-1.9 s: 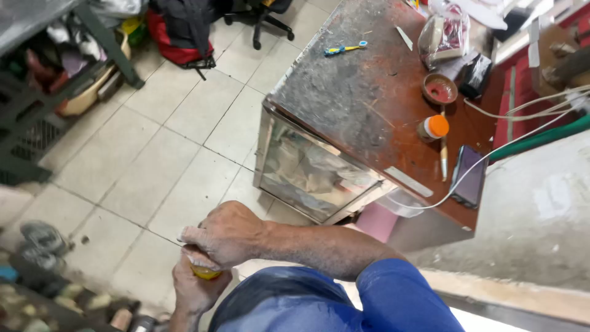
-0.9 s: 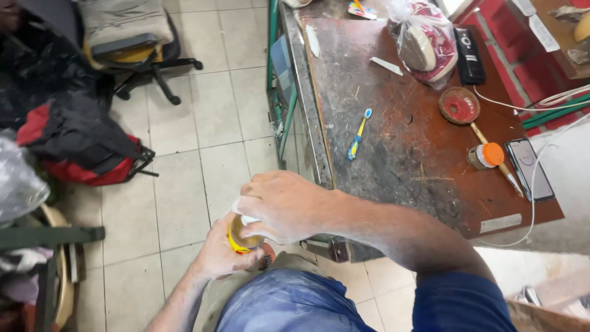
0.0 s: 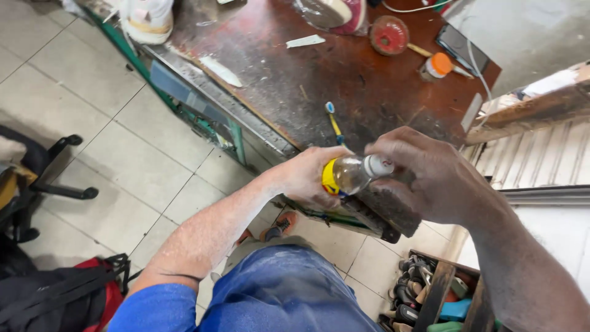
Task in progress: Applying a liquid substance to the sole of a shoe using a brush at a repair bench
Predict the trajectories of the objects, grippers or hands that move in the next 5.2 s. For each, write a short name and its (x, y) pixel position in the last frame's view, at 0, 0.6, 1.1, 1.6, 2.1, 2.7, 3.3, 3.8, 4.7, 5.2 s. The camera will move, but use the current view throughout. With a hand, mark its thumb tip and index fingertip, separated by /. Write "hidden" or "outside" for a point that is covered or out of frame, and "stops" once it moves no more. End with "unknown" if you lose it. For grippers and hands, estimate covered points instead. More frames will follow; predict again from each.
clear plastic bottle with yellow label: (344, 175) (417, 124) (399, 104) (391, 102) (381, 109) (383, 107) (387, 105) stops
white bottle cap: (381, 165) (443, 112) (453, 104) hidden hidden (402, 129) stops
small clear plastic bottle plug: hidden hidden (415, 86) (419, 80) hidden hidden (412, 110) (407, 107) stops
white sneaker with pink sole: (147, 17) (147, 17) (147, 17) (147, 17) (147, 17) (147, 17) (147, 17) (147, 17) (147, 17) outside
left hand: (335, 202)/(354, 170) (412, 150)/(421, 106) (396, 129)/(405, 90) (392, 125)/(397, 88) (384, 127)/(391, 92) (384, 128)/(386, 94) (384, 131)/(390, 91) (383, 128)/(391, 90) (293, 92)/(287, 70) outside
right hand: (375, 183)/(369, 151) (448, 114)/(456, 106) (461, 106)/(460, 85) (428, 84)/(425, 84) (428, 84)/(421, 92) (414, 109)/(420, 99) (415, 110)/(413, 102) (461, 92)/(455, 83) unknown

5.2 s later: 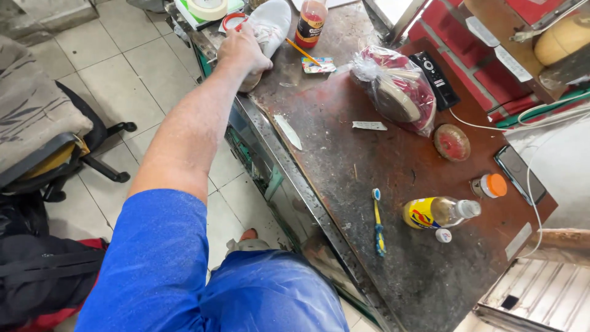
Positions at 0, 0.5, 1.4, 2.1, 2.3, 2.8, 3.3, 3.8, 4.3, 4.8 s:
long wooden paintbrush: hidden hidden (307, 283) outside outside outside (545, 218) outside outside outside
white sneaker with pink sole: (263, 35) (215, 87) (264, 291) (260, 266) (262, 264) (286, 274) (296, 288) (292, 285) (304, 278) (319, 279)
left hand: (273, 70)/(245, 32) (195, 118)/(199, 82) outside/(242, 259) (269, 314)/(275, 250) (270, 309)/(276, 246) (309, 320)/(299, 255) (329, 328)/(309, 269) (323, 325)/(306, 267) (332, 321)/(318, 260) (340, 319)/(342, 269)

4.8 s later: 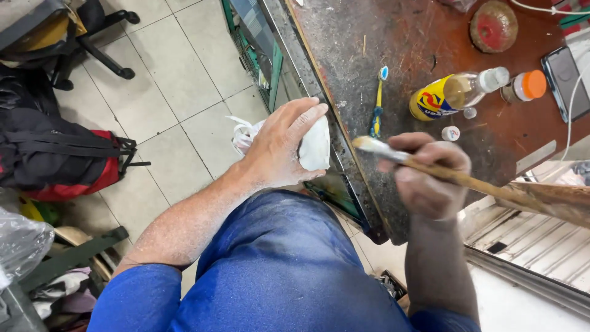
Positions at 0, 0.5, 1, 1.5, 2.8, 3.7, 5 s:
long wooden paintbrush: (475, 184) (452, 182) (446, 203) (445, 188) (437, 197) (435, 162) (430, 194)
white sneaker with pink sole: (306, 143) (300, 145) (300, 147) (302, 148) (298, 154) (294, 152) (291, 154)
left hand: (319, 172)/(327, 108) (311, 172)/(320, 111) (307, 174)/(319, 114) (309, 173)/(321, 116) (303, 186)/(317, 123) (304, 183)/(311, 119) (296, 181)/(311, 125)
right hand: (405, 178)/(422, 162) (364, 168)/(375, 160) (354, 181)/(362, 184) (358, 166)/(365, 166) (346, 179)/(351, 184) (355, 161)/(361, 160) (335, 178)/(340, 187)

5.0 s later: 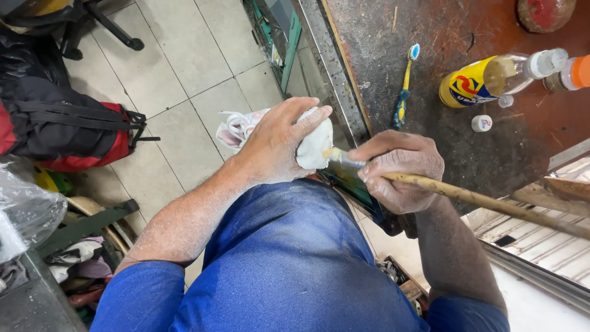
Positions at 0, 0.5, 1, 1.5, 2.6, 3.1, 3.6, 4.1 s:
long wooden paintbrush: (466, 196) (468, 146) (469, 159) outside outside outside (453, 151) (317, 136)
white sneaker with pink sole: (307, 140) (307, 138) (309, 137) (280, 132) (283, 152) (299, 170) (291, 191) (231, 197)
left hand: (311, 169)/(331, 110) (319, 167)/(332, 102) (315, 163)/(334, 107) (286, 173)/(323, 93) (258, 83)/(303, 94) (278, 118)/(296, 121) (274, 135)/(293, 139) (213, 144)/(233, 133)
right hand: (357, 171)/(363, 181) (371, 132)/(388, 132) (366, 145)/(380, 145) outside outside outside (346, 165)/(366, 146) (214, 156)/(247, 135)

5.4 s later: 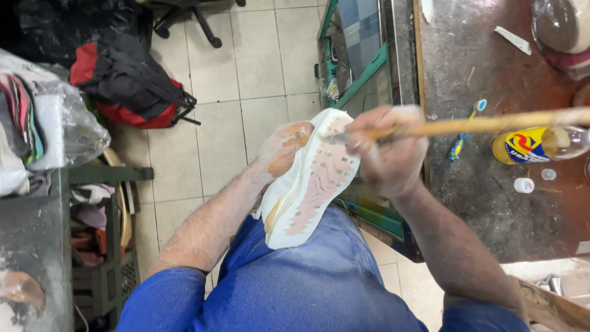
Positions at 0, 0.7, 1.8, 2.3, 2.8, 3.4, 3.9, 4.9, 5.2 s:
long wooden paintbrush: (456, 124) (477, 111) (472, 81) (442, 71) (434, 96) (448, 104) (442, 79) (411, 101) (420, 87)
white sneaker with pink sole: (310, 179) (313, 191) (302, 202) (305, 201) (303, 190) (302, 186) (304, 187) (296, 187) (294, 186)
left hand: (316, 128)/(322, 141) (307, 142)/(307, 158) (283, 160)/(294, 172) (302, 156)/(307, 167) (302, 136)/(305, 153) (293, 135)/(292, 150) (295, 137)/(302, 147) (289, 135)/(291, 148) (287, 137)/(291, 149)
right hand: (348, 131)/(373, 123) (384, 130)/(407, 118) (374, 115)/(397, 102) (364, 102)/(389, 87) (323, 134)/(347, 119) (358, 113)/(378, 109) (343, 107)/(367, 100) (333, 113)/(344, 108) (338, 110)/(359, 105)

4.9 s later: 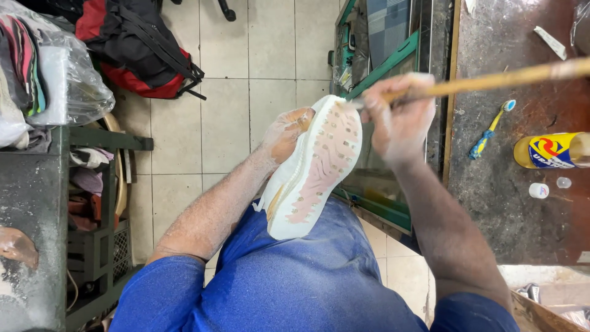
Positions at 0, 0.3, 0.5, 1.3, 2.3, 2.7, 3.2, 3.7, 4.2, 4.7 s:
long wooden paintbrush: (461, 85) (471, 71) (465, 59) outside outside outside outside outside outside (569, 248)
white sneaker with pink sole: (313, 168) (313, 166) (314, 167) (296, 153) (367, 209) (402, 241) (414, 229) (426, 217) (431, 217) (423, 215)
left hand: (313, 114)/(313, 127) (311, 115)/(314, 128) (319, 120)/(309, 131) (279, 145)/(298, 143) (360, 181)/(374, 180) (403, 214)/(413, 209) (425, 199)/(427, 204) (435, 193)/(442, 192) (445, 191)/(449, 195) (430, 191)/(437, 192)
right hand: (373, 90)/(385, 87) (378, 88)/(400, 86) (384, 72)/(403, 68) outside outside outside outside outside/(544, 245) (514, 203)/(527, 204) (474, 217)/(498, 216)

